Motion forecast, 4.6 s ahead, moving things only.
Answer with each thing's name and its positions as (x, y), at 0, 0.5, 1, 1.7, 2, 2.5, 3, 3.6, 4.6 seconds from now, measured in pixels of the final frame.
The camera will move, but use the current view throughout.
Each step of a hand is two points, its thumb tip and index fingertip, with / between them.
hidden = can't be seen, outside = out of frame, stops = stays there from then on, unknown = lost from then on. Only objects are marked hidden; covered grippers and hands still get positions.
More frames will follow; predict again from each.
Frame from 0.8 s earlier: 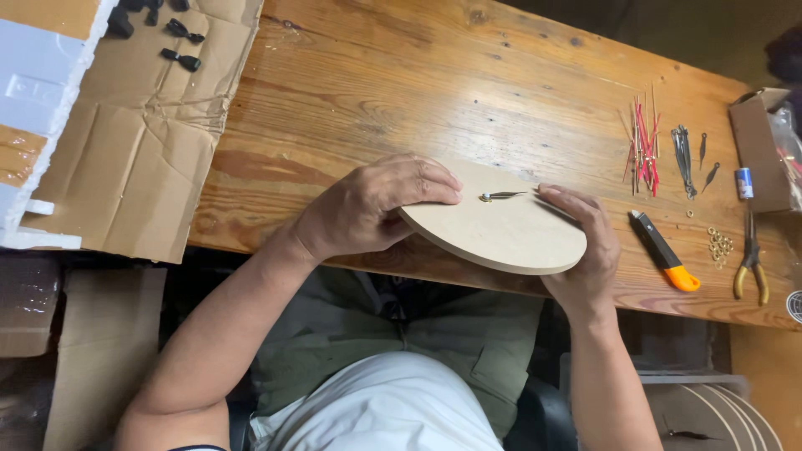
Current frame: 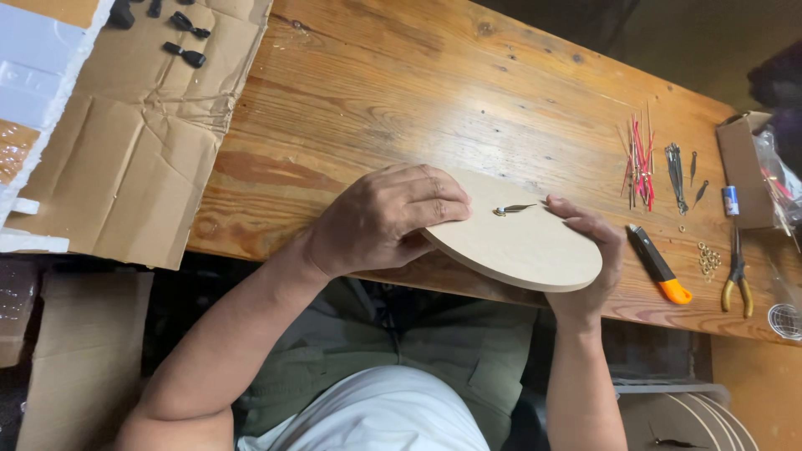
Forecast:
round wooden clock face with hands: (508, 228) (502, 215) (506, 213) (509, 214) (507, 206) (496, 192) stops
left hand: (458, 235)/(472, 218) (452, 223)/(465, 213) (449, 208)/(469, 198) (446, 208)/(473, 196) (439, 203)/(466, 197) (452, 244)/(467, 201) (461, 257)/(475, 206) (476, 263)/(471, 211) (480, 249)/(463, 212)
right hand: (541, 223)/(566, 219) (557, 235)/(588, 243) (566, 228)/(589, 233) (565, 239)/(589, 242) (566, 224)/(590, 224) (568, 219)/(567, 208) (560, 238)/(558, 213) (735, 189)/(735, 192) (683, 180)/(687, 190)

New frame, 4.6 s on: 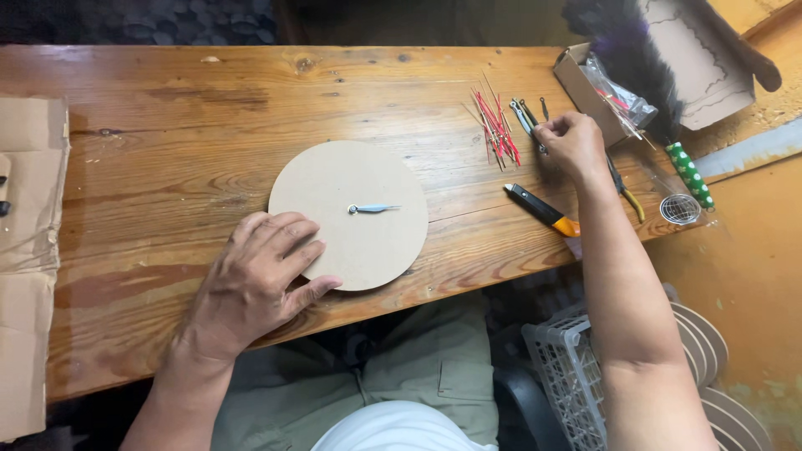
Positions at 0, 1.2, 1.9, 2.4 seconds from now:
black clock hand: (530, 115) (531, 116) (535, 115) (539, 101)
right hand: (538, 129)/(545, 136) (542, 129)/(543, 124) (549, 118)/(551, 136) (555, 107)/(560, 119)

